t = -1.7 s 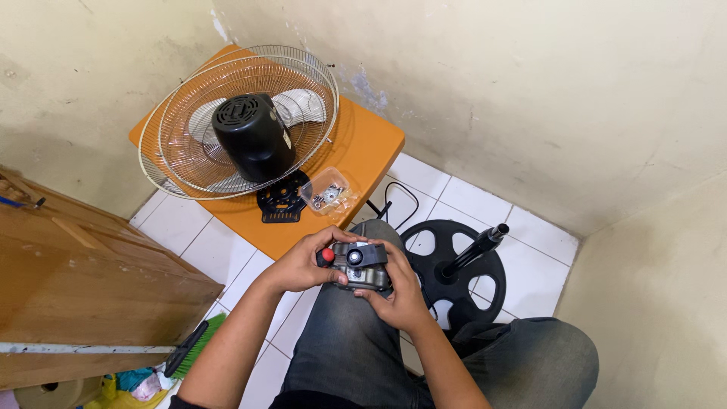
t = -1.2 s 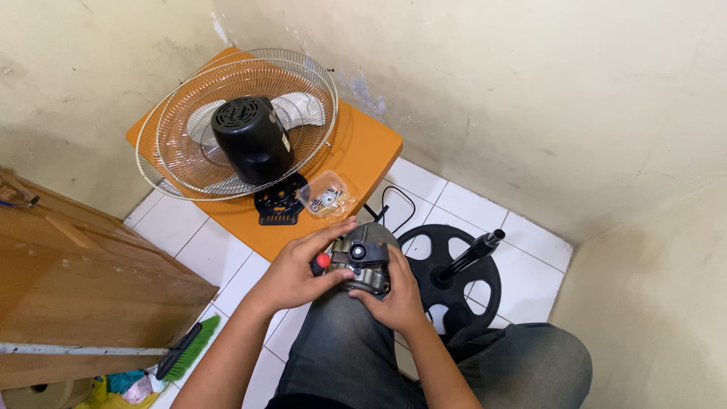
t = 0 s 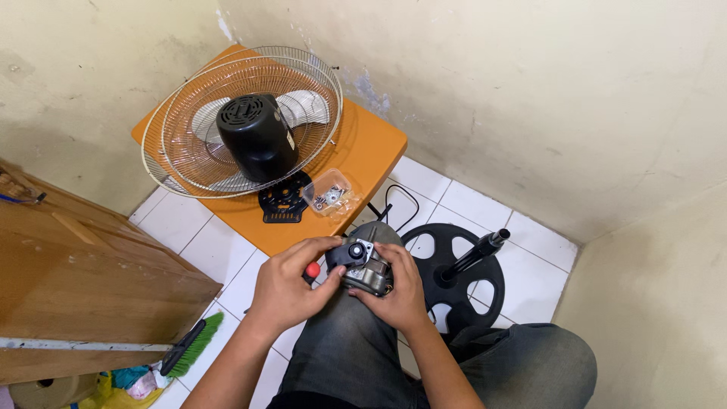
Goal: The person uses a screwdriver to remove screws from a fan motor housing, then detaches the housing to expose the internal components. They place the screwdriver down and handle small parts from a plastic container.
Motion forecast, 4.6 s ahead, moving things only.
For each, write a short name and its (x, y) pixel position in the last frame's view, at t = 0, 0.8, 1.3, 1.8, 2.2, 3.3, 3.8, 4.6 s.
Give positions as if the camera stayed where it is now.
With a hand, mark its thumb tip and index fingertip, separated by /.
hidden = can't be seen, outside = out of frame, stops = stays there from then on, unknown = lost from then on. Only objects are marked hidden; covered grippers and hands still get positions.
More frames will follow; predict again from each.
red and black screwdriver: (310, 274) (283, 278) (299, 269) (305, 265) (334, 248) (311, 244) (335, 242) (345, 251)
left hand: (342, 271)/(338, 242) (237, 245)/(247, 256) (284, 248)/(289, 257) (307, 242)/(306, 252) (355, 238)/(341, 230) (321, 232)/(319, 236) (338, 248)/(336, 226) (337, 254)/(357, 243)
right hand: (350, 294)/(376, 243) (349, 294)/(371, 248) (349, 294)/(376, 240) (350, 293)/(369, 249) (349, 294)/(363, 251) (352, 290)/(366, 245) (350, 292)/(370, 249) (352, 291)/(369, 255)

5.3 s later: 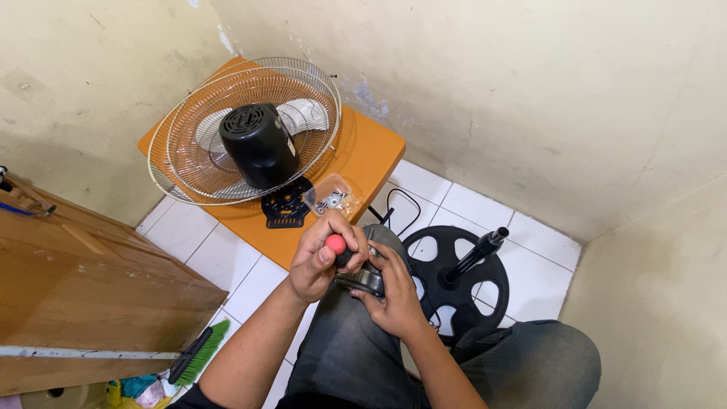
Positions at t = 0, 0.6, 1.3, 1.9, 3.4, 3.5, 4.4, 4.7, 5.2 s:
red and black screwdriver: (340, 251) (385, 292) (317, 257) (336, 261) (318, 246) (325, 246) (340, 239) (338, 242) (341, 247)
metal fan motor with black bracket: (363, 274) (340, 255) (367, 267) (373, 276) (364, 266) (365, 269) stops
left hand: (326, 251)/(349, 245) (388, 304)/(396, 298) (344, 260)/(333, 257) (367, 274)/(351, 270) (339, 239)/(338, 247) (346, 244)/(345, 247) (344, 241)/(353, 232) (344, 245)/(353, 238) (345, 252)/(356, 245)
right hand: (352, 293)/(368, 256) (348, 291)/(354, 256) (354, 294)/(381, 249) (353, 295)/(373, 252) stops

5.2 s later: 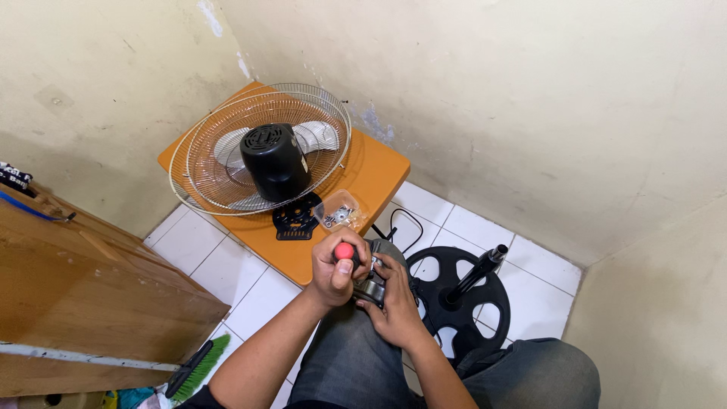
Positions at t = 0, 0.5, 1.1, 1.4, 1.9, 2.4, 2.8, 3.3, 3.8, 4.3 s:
red and black screwdriver: (346, 257) (347, 260) (347, 259) (357, 270) (324, 250) (335, 247) (340, 249) (344, 248) (342, 253) (341, 247)
left hand: (350, 260)/(361, 255) (351, 264)/(360, 261) (345, 263)/(358, 265) (360, 279)/(368, 278) (317, 249)/(331, 243) (344, 255)/(349, 240) (350, 262)/(342, 214) (354, 258)/(349, 225) (361, 266)/(345, 231) (358, 258)/(350, 215)

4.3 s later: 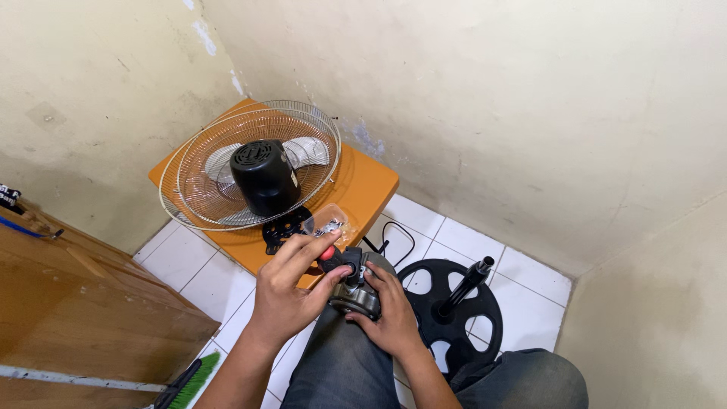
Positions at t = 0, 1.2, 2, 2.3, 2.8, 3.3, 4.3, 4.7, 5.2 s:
red and black screwdriver: (331, 260) (327, 262) (337, 281) (327, 271) (331, 260) (331, 262) (324, 256) (328, 261) (392, 300)
metal fan motor with black bracket: (356, 290) (360, 291) (365, 297) (362, 291) (362, 292) (360, 294) (361, 293) (362, 296) (329, 287)
left hand: (348, 270)/(339, 229) (345, 269)/(335, 242) (358, 290)/(351, 269) (347, 280)/(340, 262) (351, 263)/(343, 248) (354, 261)/(344, 253) (342, 261)/(333, 242) (349, 263)/(336, 247) (395, 313)/(402, 290)

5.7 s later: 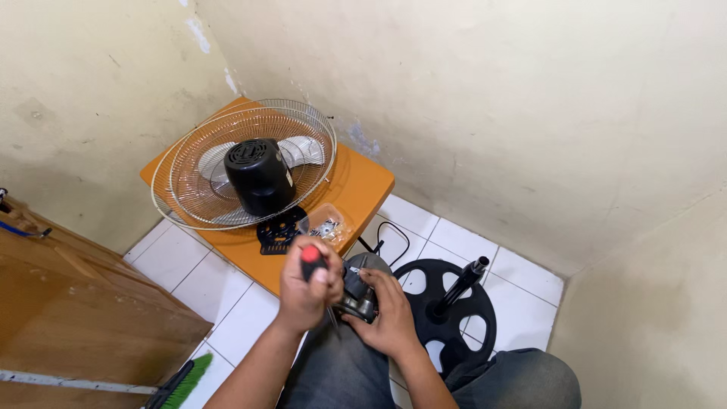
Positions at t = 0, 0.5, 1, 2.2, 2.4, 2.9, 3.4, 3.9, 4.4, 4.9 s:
red and black screwdriver: (316, 270) (324, 270) (326, 266) (283, 262) (299, 269) (325, 261) (328, 287) (337, 267) (332, 269) (335, 276)
left hand: (327, 270)/(322, 255) (350, 283)/(344, 246) (365, 282)/(340, 252) (299, 248)/(292, 242) (318, 256)/(308, 251) (329, 267)/(328, 242) (318, 295)/(338, 275) (330, 262)/(345, 252) (325, 257)/(335, 258) (328, 260)/(338, 265)

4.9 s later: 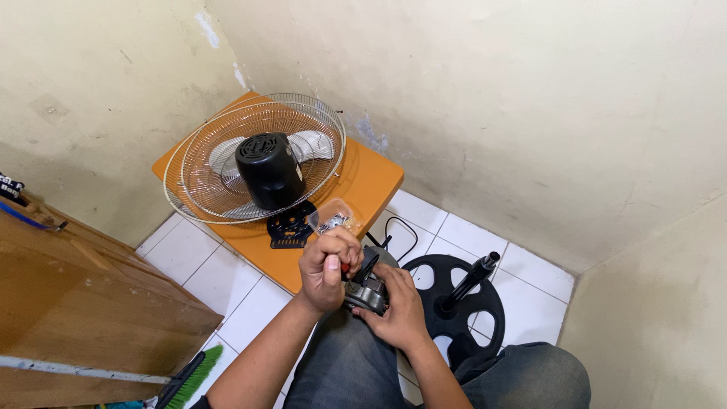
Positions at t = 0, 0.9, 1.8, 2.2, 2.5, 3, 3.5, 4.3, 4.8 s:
red and black screwdriver: (343, 268) (340, 271) (338, 254) (341, 252) (336, 254) (334, 253) (352, 257) (349, 254) (343, 267)
left hand: (336, 252)/(346, 256) (339, 259)/(341, 267) (350, 249)/(341, 240) (348, 247)/(352, 246) (346, 248)/(348, 255) (341, 246)/(345, 256) (360, 262)/(360, 235) (356, 267)/(359, 230) (362, 275)/(359, 244)

